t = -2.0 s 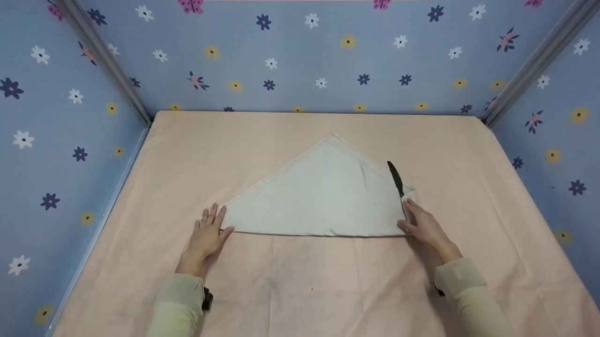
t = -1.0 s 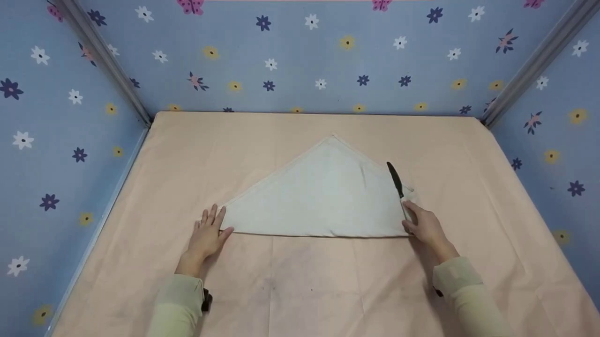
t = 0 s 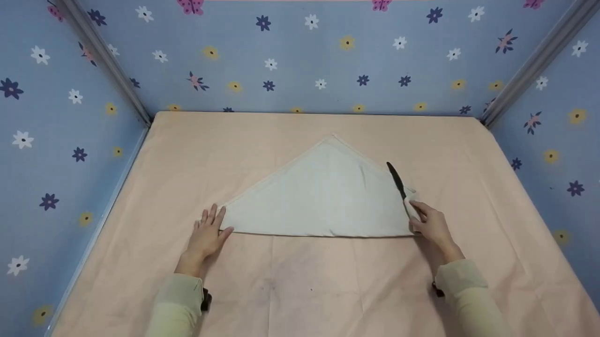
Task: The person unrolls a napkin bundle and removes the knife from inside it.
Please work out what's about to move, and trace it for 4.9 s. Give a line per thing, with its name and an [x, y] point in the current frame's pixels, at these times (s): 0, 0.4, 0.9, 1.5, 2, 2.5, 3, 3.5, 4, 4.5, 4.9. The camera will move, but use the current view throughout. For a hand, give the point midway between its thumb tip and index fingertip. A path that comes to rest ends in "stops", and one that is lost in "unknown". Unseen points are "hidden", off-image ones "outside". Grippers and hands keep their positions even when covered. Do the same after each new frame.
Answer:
right hand: [405, 206] [406, 204] [408, 203] [412, 204] [418, 206] [418, 206] [413, 203] [407, 202] [405, 206] stops

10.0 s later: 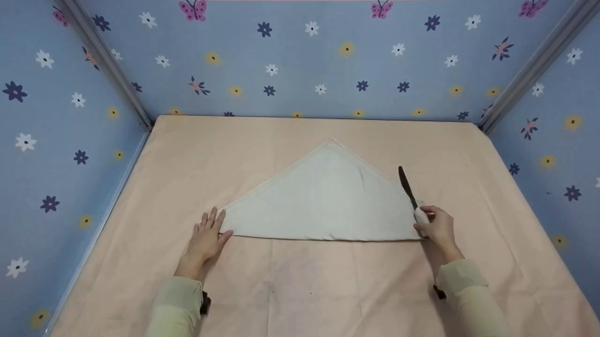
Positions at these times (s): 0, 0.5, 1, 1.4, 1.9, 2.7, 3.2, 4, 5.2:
right hand: [412, 212] [418, 211] [424, 211] [428, 211] [428, 212] [423, 211] [421, 214] [425, 217] [435, 216]

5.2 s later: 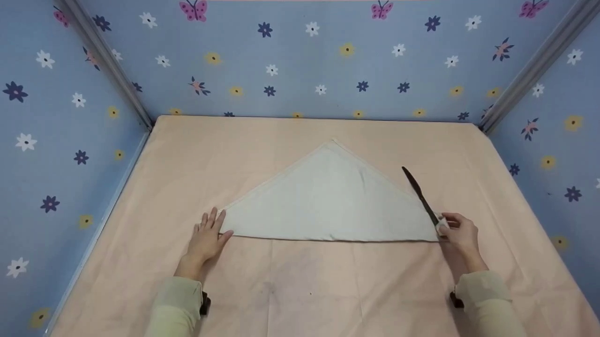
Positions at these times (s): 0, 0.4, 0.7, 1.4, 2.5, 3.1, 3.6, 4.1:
right hand: [435, 216] [439, 216] [441, 216] [446, 219] [441, 221] [451, 219] [463, 221] [465, 222]

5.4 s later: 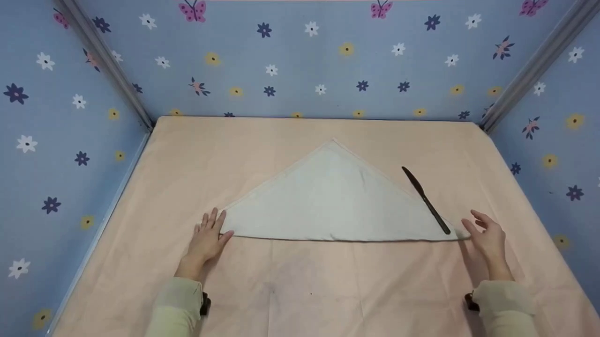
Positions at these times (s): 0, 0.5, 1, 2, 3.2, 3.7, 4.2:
right hand: [461, 210] [445, 203] [435, 199] [426, 201] stops

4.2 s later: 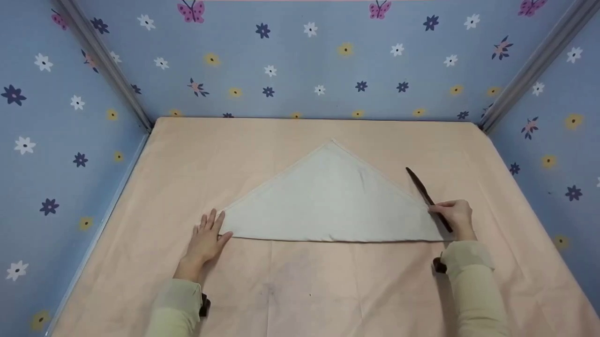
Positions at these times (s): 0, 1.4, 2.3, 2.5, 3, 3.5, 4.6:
dark table knife: [428, 199] [417, 194] [417, 180] [416, 178] stops
right hand: [425, 204] [416, 198] [411, 184] [411, 181] stops

